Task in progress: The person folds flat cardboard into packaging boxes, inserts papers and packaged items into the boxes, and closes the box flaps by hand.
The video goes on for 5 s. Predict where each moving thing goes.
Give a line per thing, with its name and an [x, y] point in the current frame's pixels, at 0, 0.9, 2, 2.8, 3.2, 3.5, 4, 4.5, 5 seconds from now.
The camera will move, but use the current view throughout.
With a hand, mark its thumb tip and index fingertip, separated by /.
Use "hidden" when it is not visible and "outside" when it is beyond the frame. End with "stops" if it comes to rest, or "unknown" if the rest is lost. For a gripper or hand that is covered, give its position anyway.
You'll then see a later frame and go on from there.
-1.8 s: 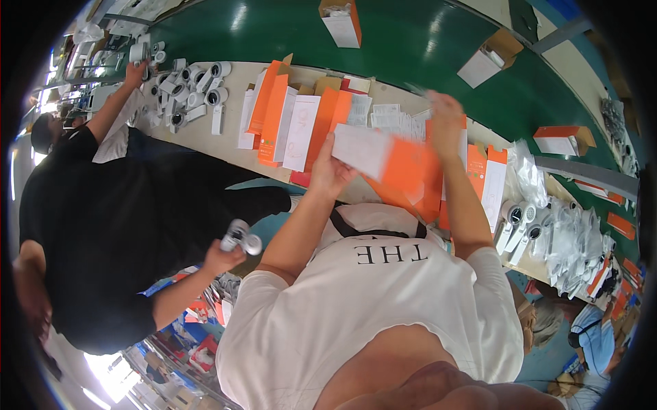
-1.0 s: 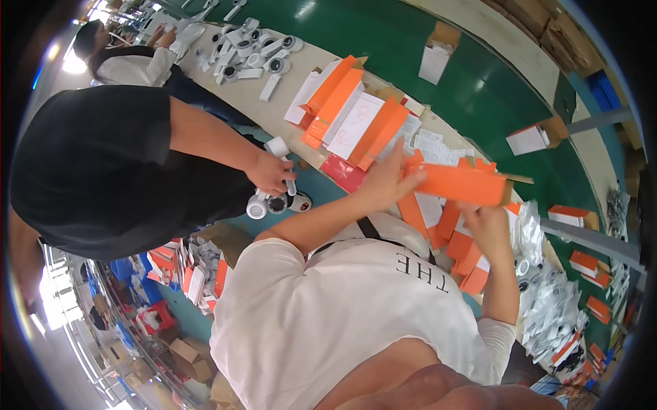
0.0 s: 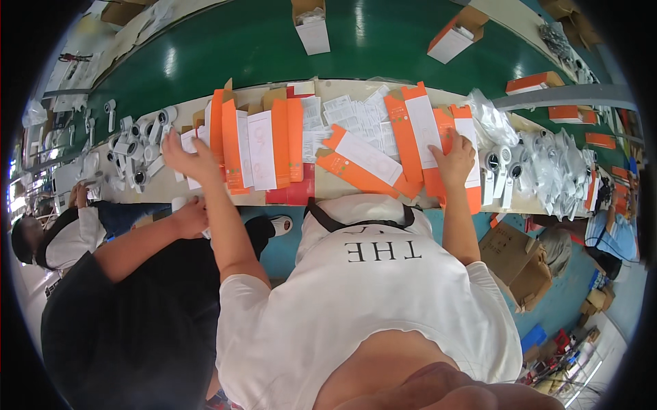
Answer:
orange and white cardboard box: [191, 152] [190, 166] stops
orange and white cardboard box: [421, 131] [403, 146] [395, 161] [398, 171] [249, 157] [297, 188] [351, 139] [349, 111] [353, 129]
small printed paper slip: hidden hidden hidden hidden [382, 101] [383, 132] [383, 132] [381, 133] hidden
left hand: [198, 139]/[178, 131] [385, 138]/[379, 122] [380, 151]/[384, 134] [408, 188]/[399, 147] [213, 136]/[229, 120] [261, 152]/[278, 141] [315, 143]/[328, 137] [306, 136]/[319, 127] [299, 145]/[310, 138]
right hand: [433, 148]/[453, 131] [404, 149]/[399, 134] [410, 139]/[392, 114] [405, 151]/[388, 115] [376, 127]/[371, 113] [388, 136]/[389, 119] [390, 136]/[389, 129] [382, 135]/[369, 132] [384, 155]/[375, 149]

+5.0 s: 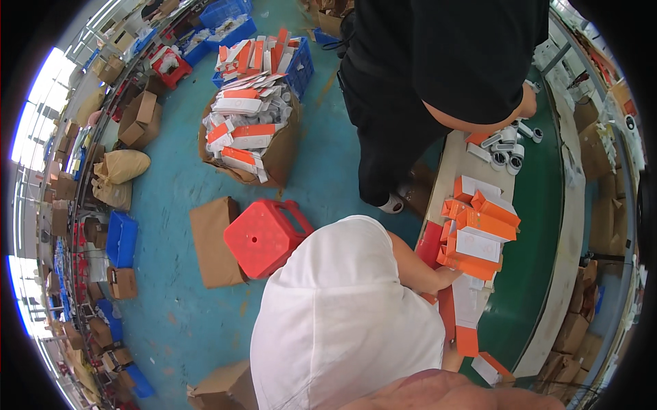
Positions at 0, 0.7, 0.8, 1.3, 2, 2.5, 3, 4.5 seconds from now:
orange and white cardboard box: [459, 313] [466, 306] [471, 304] [469, 316] [470, 348] [506, 167] [476, 163] [476, 163]
orange and white cardboard box: hidden hidden hidden hidden [414, 384] [414, 384] [414, 384] [439, 383]
left hand: [463, 270]/[457, 275] [457, 275]/[456, 285] [461, 274]/[460, 282] [470, 281]/[458, 289] [453, 323]/[485, 322] [494, 172]/[499, 151] [513, 244]/[520, 242] [475, 374]/[463, 384]
right hand: [450, 337]/[455, 331] [474, 324]/[482, 316] [480, 328]/[488, 320] [465, 337]/[475, 335] [438, 369]/[448, 373] [430, 358]/[439, 358] [405, 356]/[419, 365] [458, 388]/[456, 403]

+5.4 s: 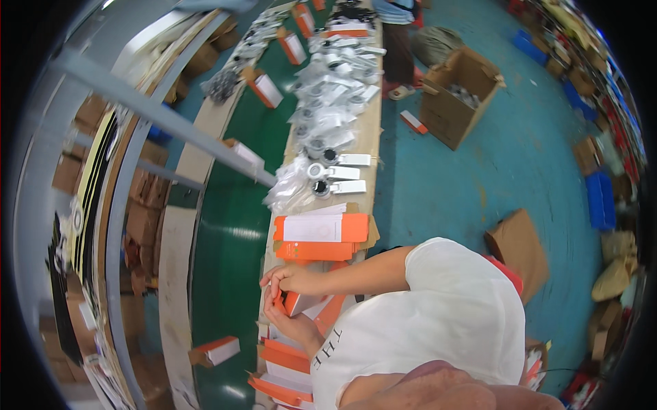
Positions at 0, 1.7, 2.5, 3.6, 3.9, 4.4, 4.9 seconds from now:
orange and white cardboard box: [298, 299] [327, 330] [311, 295] outside stops
orange and white cardboard box: [320, 228] [320, 228] [320, 228] [320, 228] [320, 224] [313, 220] [267, 274]
left hand: [274, 305]/[272, 292] [310, 350]/[306, 337] [297, 335]/[304, 321] [271, 409]/outside [319, 252]/[320, 252] [236, 392]/[240, 396] [255, 296]/[240, 295]
right hand: [281, 288]/[276, 297] [291, 304]/[285, 303] [326, 311]/[315, 317] [332, 245]/[310, 238] [331, 242]/[317, 239] [332, 236]/[315, 232] [296, 293]/[276, 294]

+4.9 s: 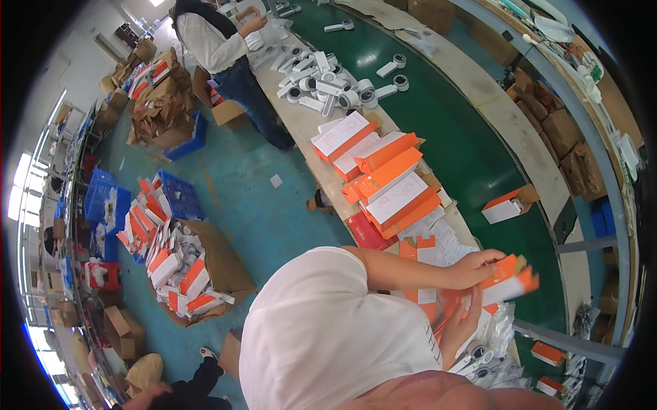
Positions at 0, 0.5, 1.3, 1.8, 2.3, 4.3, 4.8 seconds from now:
orange and white cardboard box: [493, 289] [472, 297] [467, 291] [485, 291] [481, 298] [423, 247] [431, 243]
small printed paper slip: hidden hidden hidden hidden hidden [460, 251] [461, 274]
left hand: [496, 276]/[506, 258] [480, 284]/[482, 261] [465, 265]/[473, 262] [480, 260]/[491, 265] [468, 276]/[474, 271] [415, 222]/[425, 229] [414, 226]/[420, 236]
right hand: [464, 302]/[479, 287] [476, 299]/[483, 289] [458, 292]/[489, 279] [489, 293]/[493, 275] [488, 295]/[490, 273] [460, 258]/[469, 255] [475, 284]/[478, 272]

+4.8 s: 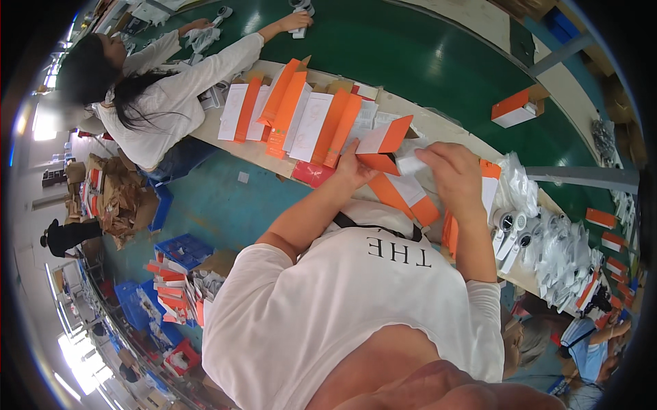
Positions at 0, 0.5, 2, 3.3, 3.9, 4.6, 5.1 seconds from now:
orange and white cardboard box: [383, 145] [411, 161] [249, 108] stops
orange and white cardboard box: hidden hidden [454, 190] [408, 182] [386, 179] [386, 175] [412, 187]
left hand: [356, 139]/[371, 143] [365, 141]/[377, 148] [448, 176]/[451, 165] [406, 165]/[407, 142] [379, 164]/[390, 148] [382, 175]/[377, 149] [403, 185]/[408, 172]
right hand: [439, 164]/[429, 150] [434, 186]/[431, 175] [439, 217]/[453, 198] [418, 177]/[441, 149] [391, 183]/[408, 154] [399, 180]/[403, 154] [443, 177]/[436, 152]

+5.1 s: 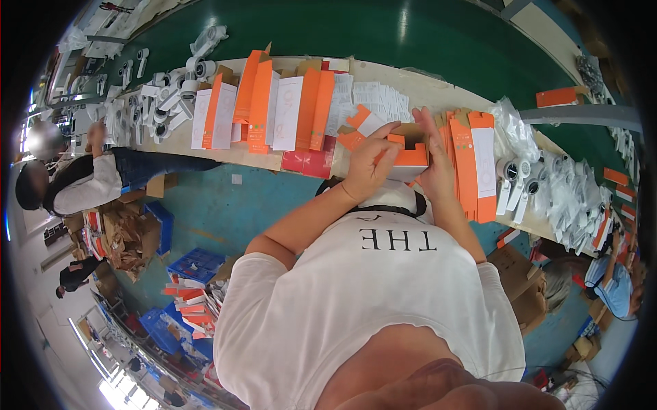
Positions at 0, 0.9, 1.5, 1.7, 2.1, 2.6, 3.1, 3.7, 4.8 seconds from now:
orange and white cardboard box: [404, 154] [411, 153] [332, 141] [322, 147] [367, 127] [411, 112] [309, 168] [295, 164] [382, 153]
small printed paper slip: hidden hidden [376, 94] [379, 93] [402, 156] hidden hidden hidden hidden
white handheld fan in plastic bag: [208, 40] [208, 40] [208, 40] [208, 40] [208, 40] [208, 40] [208, 40] [225, 37] [392, 133]
left hand: [395, 154]/[397, 139] [413, 162]/[413, 134] [275, 118]/[279, 109] [287, 127]/[305, 118] [327, 126]/[345, 129] [381, 157]/[343, 105] [321, 194]/[290, 171] [308, 187]/[283, 166] [402, 172]/[379, 122]
right hand: [435, 138]/[422, 112] [420, 149]/[410, 123] [380, 102]/[376, 89] [380, 101]/[376, 95] [411, 138]/[403, 127] [413, 145]/[412, 129] [262, 36]/[256, 36] [274, 17]/[261, 2] [413, 129]/[420, 115]

